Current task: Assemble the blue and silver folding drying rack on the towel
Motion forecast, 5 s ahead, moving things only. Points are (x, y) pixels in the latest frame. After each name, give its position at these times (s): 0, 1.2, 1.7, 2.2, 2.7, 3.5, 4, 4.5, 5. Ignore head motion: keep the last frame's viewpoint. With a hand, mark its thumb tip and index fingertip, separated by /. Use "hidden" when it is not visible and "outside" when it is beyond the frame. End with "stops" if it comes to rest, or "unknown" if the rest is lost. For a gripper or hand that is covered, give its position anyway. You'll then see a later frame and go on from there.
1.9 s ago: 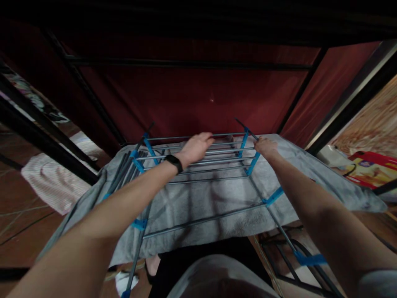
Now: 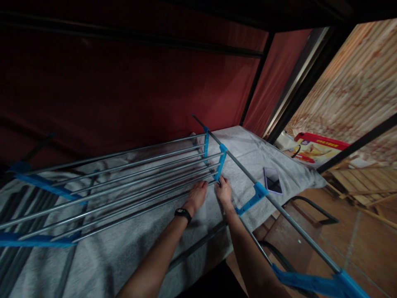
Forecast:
blue and silver drying rack: (163, 184) (164, 184) (165, 183) (165, 183) (152, 188) (156, 189) (153, 191) stops
left hand: (204, 191)/(209, 185) (213, 183)/(214, 180) (214, 182)/(215, 180) (214, 182)/(214, 182) (202, 190)/(201, 189) (202, 190)/(202, 190) (202, 190)/(201, 190) (195, 193)/(195, 193) (194, 194)/(196, 193)

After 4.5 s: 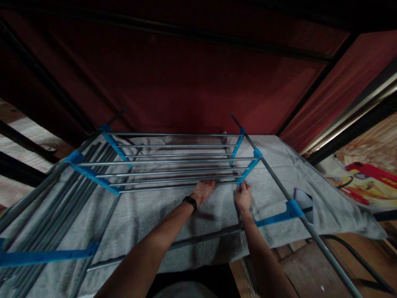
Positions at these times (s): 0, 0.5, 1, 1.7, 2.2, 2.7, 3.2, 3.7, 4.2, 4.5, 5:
left hand: (215, 188)/(214, 188) (213, 189)/(215, 188) (214, 188)/(214, 187) (202, 186)/(204, 185) (198, 188)/(205, 182) (188, 199)/(200, 189) (181, 212)/(195, 204) (166, 250)/(171, 238) (161, 247)/(167, 244) stops
right hand: (240, 190)/(240, 183) (240, 190)/(240, 183) (240, 190)/(240, 182) (240, 190)/(239, 183) (240, 191)/(240, 183) (240, 191)/(240, 183) (219, 228)/(215, 215) (214, 241)/(204, 233) (202, 241)/(193, 235) stops

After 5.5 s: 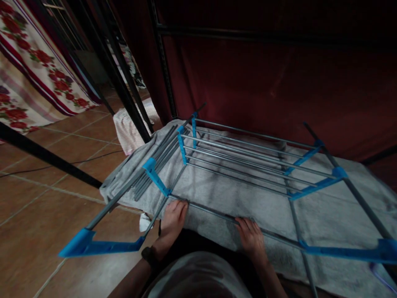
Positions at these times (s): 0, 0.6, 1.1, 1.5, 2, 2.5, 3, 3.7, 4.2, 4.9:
left hand: (185, 206)/(187, 208) (165, 199)/(166, 196) (166, 199)/(167, 196) (167, 198)/(167, 196) (167, 198)/(167, 195) (168, 196)/(168, 194) (168, 195)/(168, 192) stops
right hand: (238, 226)/(235, 221) (238, 226)/(235, 221) (239, 227)/(236, 221) (240, 227)/(236, 221) (240, 228)/(235, 220) (240, 227)/(235, 220) (241, 226)/(236, 219) (240, 225)/(235, 219) (240, 225)/(235, 219) (234, 220)/(235, 213)

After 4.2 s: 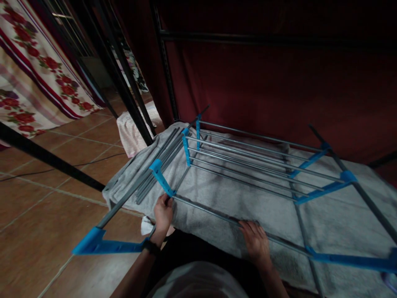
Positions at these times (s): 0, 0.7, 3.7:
blue and silver drying rack: (241, 170) hidden (241, 161)
silver metal rod: (234, 219) (229, 215) (231, 208)
right hand: (243, 230)/(238, 224) (237, 224)/(238, 217) (306, 231)/(307, 232)

